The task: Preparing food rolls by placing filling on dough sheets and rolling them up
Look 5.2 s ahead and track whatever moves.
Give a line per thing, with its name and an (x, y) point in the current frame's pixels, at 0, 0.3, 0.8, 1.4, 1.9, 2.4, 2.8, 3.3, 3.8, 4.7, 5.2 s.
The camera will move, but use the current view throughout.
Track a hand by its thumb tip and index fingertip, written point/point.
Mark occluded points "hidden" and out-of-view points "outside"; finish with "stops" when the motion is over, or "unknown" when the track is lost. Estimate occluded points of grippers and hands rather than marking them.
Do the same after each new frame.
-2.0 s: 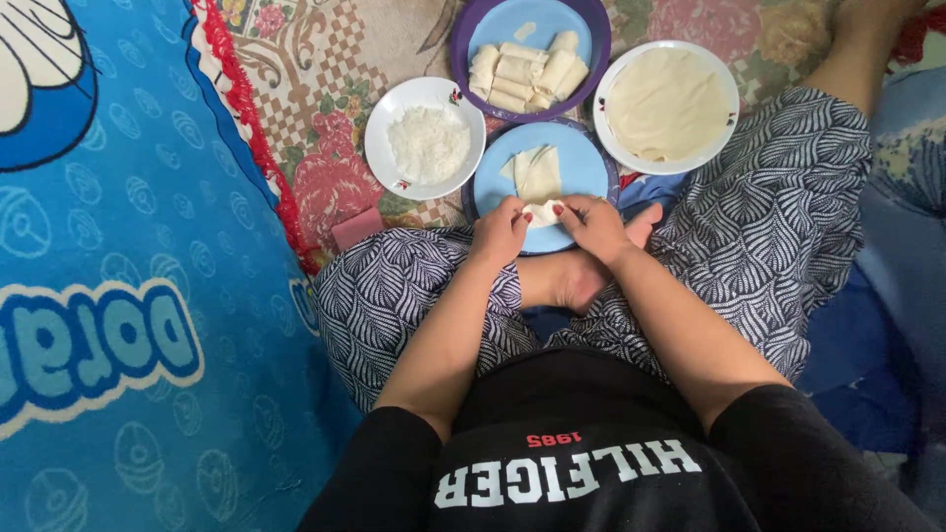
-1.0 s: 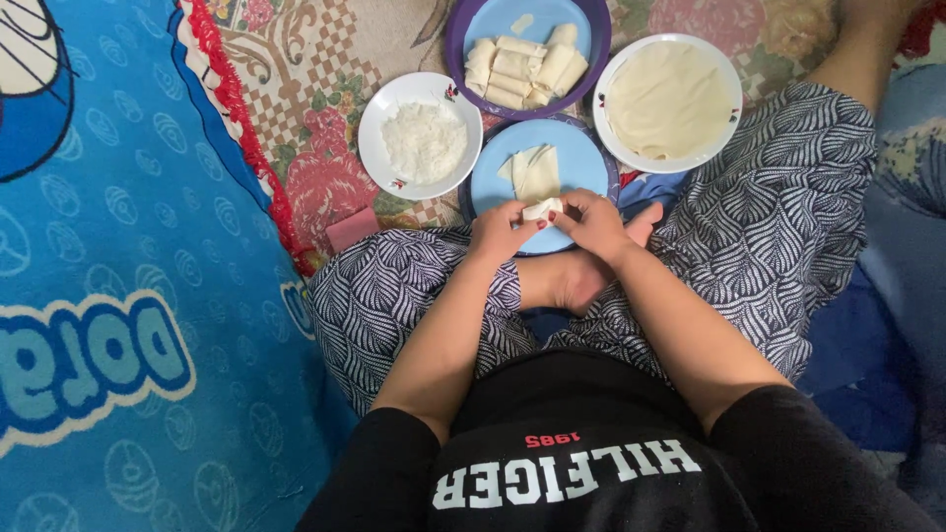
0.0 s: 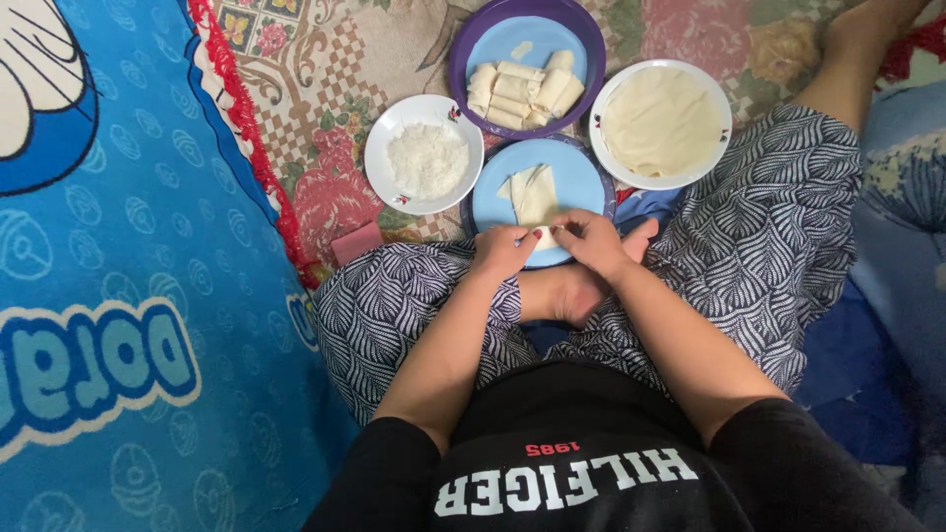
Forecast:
left hand: (537, 230)/(532, 236) (535, 232)/(530, 225) (529, 234)/(535, 234) (536, 246)/(536, 229) (532, 232)/(524, 232) (521, 226)/(514, 227) (531, 246)/(534, 224) (533, 248)/(535, 232) (530, 242)/(528, 227) (533, 232)/(529, 220) (530, 244)/(530, 232)
right hand: (556, 230)/(550, 224) (553, 229)/(549, 225) (546, 247)/(546, 231) (547, 238)/(547, 226) (547, 226)/(553, 222) (546, 220)/(553, 216) (544, 233)/(549, 211) (554, 248)/(551, 225) (551, 240)/(554, 227) (542, 238)/(550, 213) (552, 248)/(550, 224)

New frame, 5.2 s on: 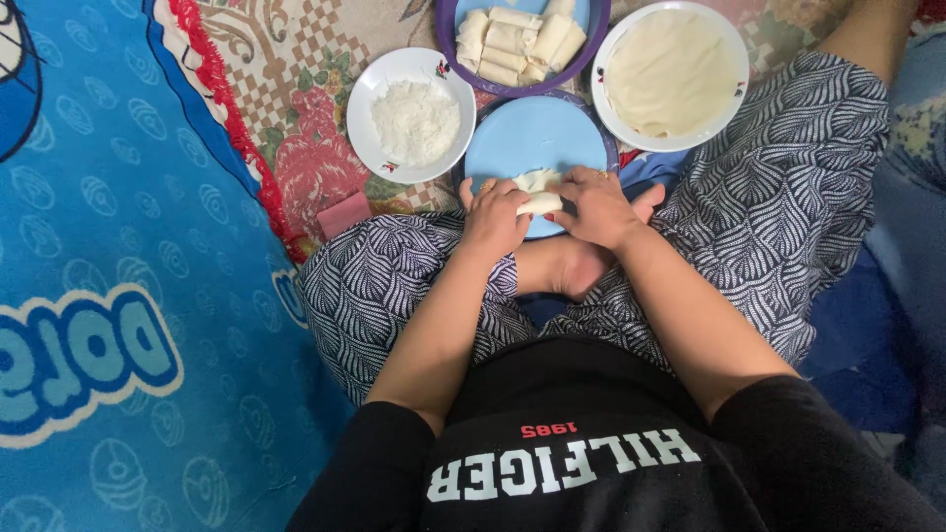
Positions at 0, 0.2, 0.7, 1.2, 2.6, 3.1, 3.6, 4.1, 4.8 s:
filled dough roll: (540, 202) (541, 196) (534, 188) (528, 191) (525, 189) (525, 193) (522, 200) (527, 205) (532, 210)
left hand: (526, 213)/(527, 200) (521, 205)/(525, 196) (522, 185)/(522, 179) (527, 196)/(522, 170) (522, 220)/(528, 208) (529, 203)/(523, 199) (525, 186)/(521, 193) (529, 189)/(525, 190) (541, 197)/(533, 192)
right hand: (550, 218)/(548, 191) (548, 208)/(548, 187) (546, 189)/(539, 174) (536, 210)/(528, 178) (539, 207)/(530, 175) (536, 214)/(533, 187) (532, 221)/(529, 192) (532, 216)/(549, 169) (533, 224)/(537, 203)

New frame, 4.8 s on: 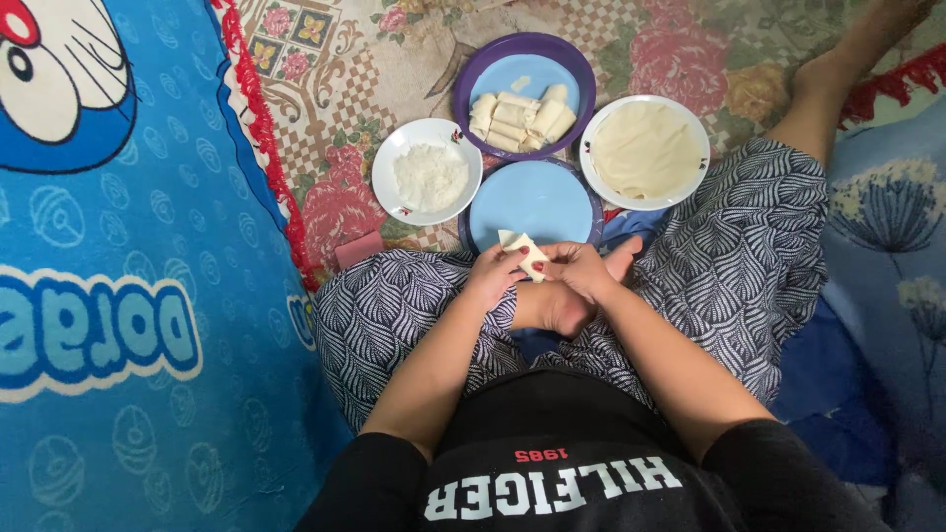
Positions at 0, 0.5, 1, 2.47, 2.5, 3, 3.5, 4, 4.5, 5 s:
filled dough roll: (528, 254) (531, 261) (529, 251) (525, 92) stops
left hand: (536, 244)/(529, 241) (539, 248)/(532, 247) (537, 240)/(525, 243) (517, 193)/(521, 198) (518, 194)/(521, 198) (523, 197)/(525, 201) (525, 196)/(526, 199) (521, 220)/(519, 224) (527, 232)/(521, 236) (522, 232)/(516, 238)
right hand: (529, 267)/(532, 250) (527, 270)/(529, 256) (528, 263)/(530, 247) (532, 85)/(525, 82) (533, 86)/(525, 84) (533, 86)/(523, 88) (560, 123)/(552, 113) (638, 190)/(647, 186) (618, 189)/(624, 184) (621, 182)/(625, 187)

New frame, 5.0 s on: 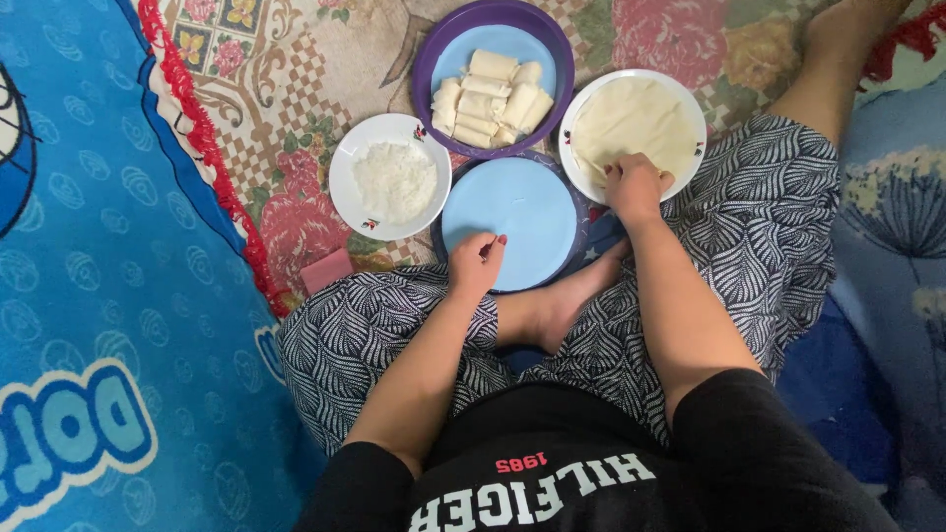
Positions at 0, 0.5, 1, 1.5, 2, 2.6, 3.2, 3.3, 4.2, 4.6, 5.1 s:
thin round dough sheet: (633, 129) (627, 135) (531, 225) (512, 227) stops
left hand: (502, 237)/(497, 243) (501, 237)/(504, 241) (492, 237)/(489, 230) (476, 228)/(466, 218) (472, 239)/(453, 217) (509, 273)/(502, 238) (520, 283)/(509, 267) (520, 284)/(507, 271) (513, 281)/(507, 251) (514, 282)/(509, 267) (512, 270)/(505, 270)
right hand: (609, 165)/(613, 170) (613, 160)/(613, 166) (495, 283)/(494, 278) (561, 290)/(549, 274) (564, 265)/(561, 232) (547, 258)/(551, 228) (534, 267)/(533, 250) (534, 266)/(533, 248) (532, 266)/(534, 240) stops

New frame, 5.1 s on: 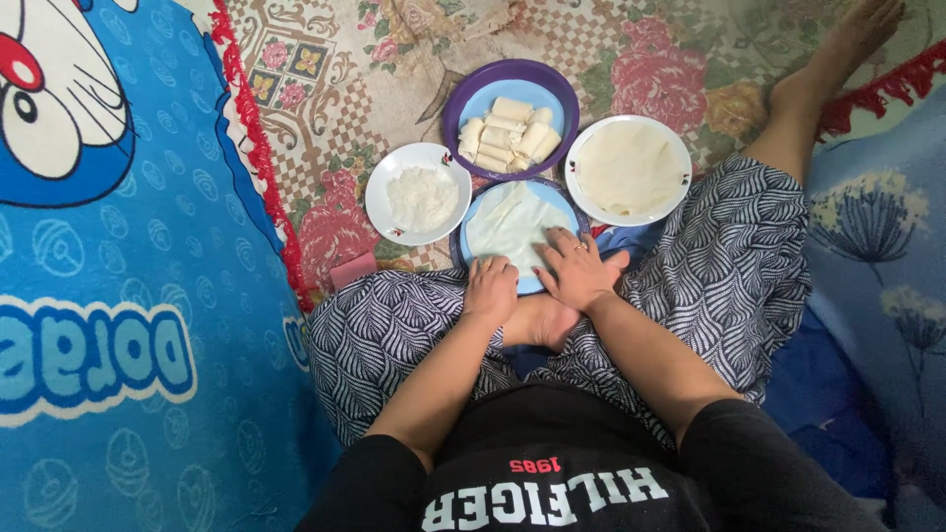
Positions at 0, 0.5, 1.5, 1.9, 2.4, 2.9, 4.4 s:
left hand: (518, 279)/(511, 278) (512, 239)/(508, 236) (490, 245)/(477, 257) (489, 269)/(460, 243) (517, 278)/(507, 250) (522, 279)/(508, 246) (511, 263)/(499, 232)
right hand: (535, 271)/(538, 248) (535, 259)/(545, 237) (558, 249)/(567, 223) (560, 251)/(558, 245) (536, 261)/(542, 235) (535, 261)/(542, 232) (527, 265)/(531, 235)

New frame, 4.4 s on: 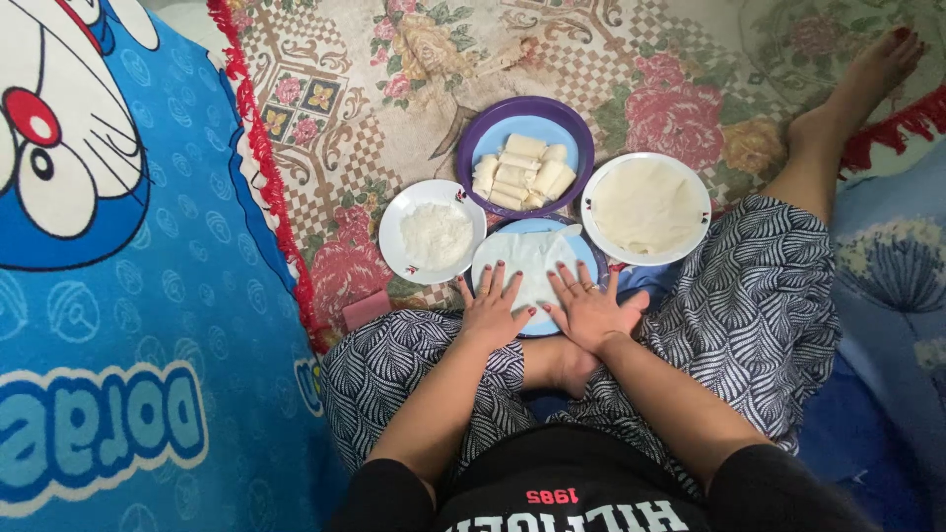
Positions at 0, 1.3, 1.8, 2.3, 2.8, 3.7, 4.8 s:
left hand: (531, 306)/(518, 273) (527, 313)/(522, 288) (530, 318)/(526, 294) (532, 322)/(526, 295) (528, 315)/(522, 290) (531, 321)/(524, 316) (534, 319)/(528, 319)
right hand: (547, 307)/(550, 275) (542, 312)/(543, 281) (551, 303)/(556, 283) (547, 315)/(546, 289) (547, 313)/(546, 290) (554, 318)/(552, 305) (553, 316)/(553, 311)

